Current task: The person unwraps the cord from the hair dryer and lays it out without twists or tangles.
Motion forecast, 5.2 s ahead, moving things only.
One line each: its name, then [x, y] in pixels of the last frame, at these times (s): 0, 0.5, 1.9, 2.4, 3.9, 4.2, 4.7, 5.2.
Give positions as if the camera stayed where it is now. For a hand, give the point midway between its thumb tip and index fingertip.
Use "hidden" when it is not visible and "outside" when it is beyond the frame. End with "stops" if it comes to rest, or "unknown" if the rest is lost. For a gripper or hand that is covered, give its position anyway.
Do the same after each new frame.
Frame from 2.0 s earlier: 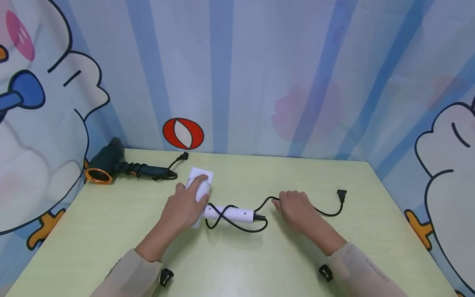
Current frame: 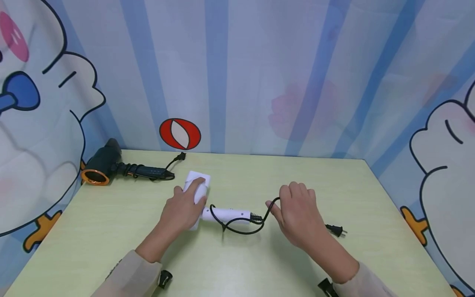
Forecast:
right hand: [273, 201] [270, 217] [279, 224] [280, 219] [279, 198] [279, 190] [281, 182] [281, 178]

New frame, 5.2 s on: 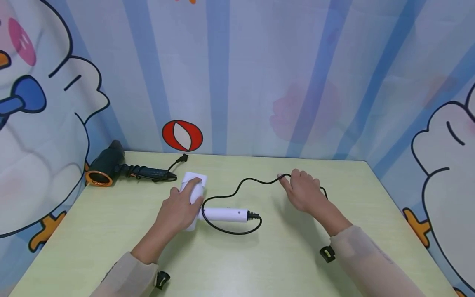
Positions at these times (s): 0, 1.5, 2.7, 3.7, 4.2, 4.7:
white hair dryer with black cord: [207, 214] [204, 211] [203, 211] [193, 210] stops
left hand: [203, 185] [200, 183] [199, 184] [189, 185] [188, 185] [193, 185]
right hand: [282, 180] [282, 205] [301, 226] [337, 219] [362, 215] [364, 208]

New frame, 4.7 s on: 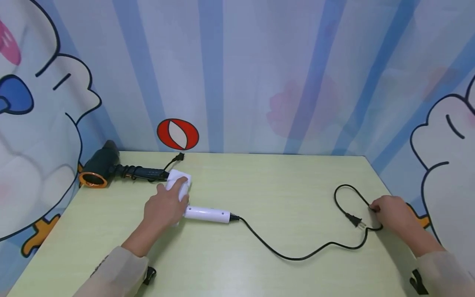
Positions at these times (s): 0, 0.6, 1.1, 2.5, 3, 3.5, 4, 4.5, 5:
white hair dryer with black cord: [192, 212] [198, 208] [204, 203] [219, 184] [219, 182] [219, 182] [214, 181] stops
left hand: [190, 185] [197, 181] [204, 178] [215, 162] [215, 161] [214, 161] [217, 183] [223, 205] [186, 179]
right hand: [363, 204] [355, 196] [354, 183] [354, 166] [350, 164] [333, 161] [294, 187] unknown

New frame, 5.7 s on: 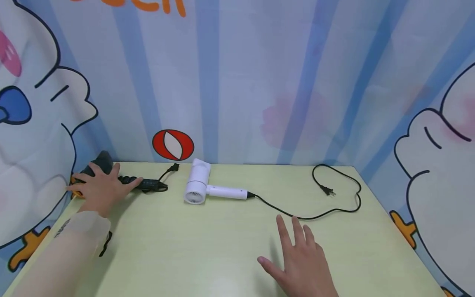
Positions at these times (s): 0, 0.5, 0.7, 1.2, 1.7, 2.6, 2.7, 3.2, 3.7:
dark green and orange hair dryer with cord: [115, 179] [114, 181] [115, 184] [113, 205] [116, 231] [174, 254] [183, 255] [217, 257] [219, 258]
left hand: [138, 168] [137, 173] [138, 178] [136, 195] [138, 221] [180, 247] [188, 248] [219, 247] [222, 246]

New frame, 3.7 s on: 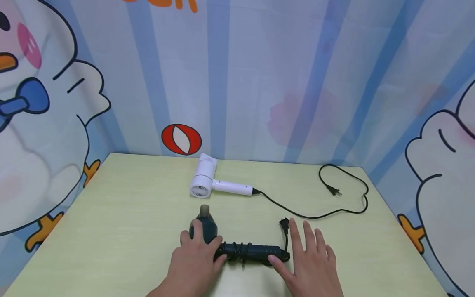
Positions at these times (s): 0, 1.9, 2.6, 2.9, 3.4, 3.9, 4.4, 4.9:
dark green and orange hair dryer with cord: [221, 251] [222, 245] [220, 238] [218, 239] [218, 239] [214, 236] [211, 230] [208, 226]
left hand: [225, 240] [217, 225] [217, 212] [216, 212] [216, 211] [213, 209] [209, 203] [206, 199]
right hand: [277, 231] [274, 212] [269, 209] [267, 213] [265, 218] [270, 248] [273, 272] [283, 270]

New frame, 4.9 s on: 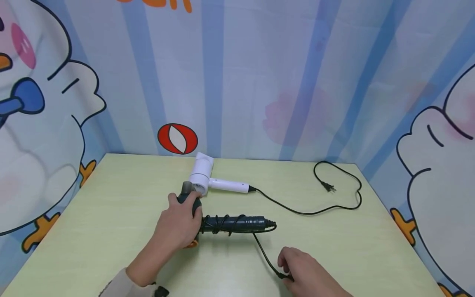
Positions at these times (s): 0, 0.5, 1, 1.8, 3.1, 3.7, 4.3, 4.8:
dark green and orange hair dryer with cord: [206, 224] [202, 223] [203, 227] [207, 234] [205, 227] [201, 222] [198, 217] [196, 215]
left hand: [203, 197] [200, 196] [201, 199] [207, 205] [205, 199] [201, 195] [198, 190] [195, 188]
right hand: [279, 265] [282, 255] [282, 236] [279, 208] [274, 205] [270, 230] [267, 245] [269, 245]

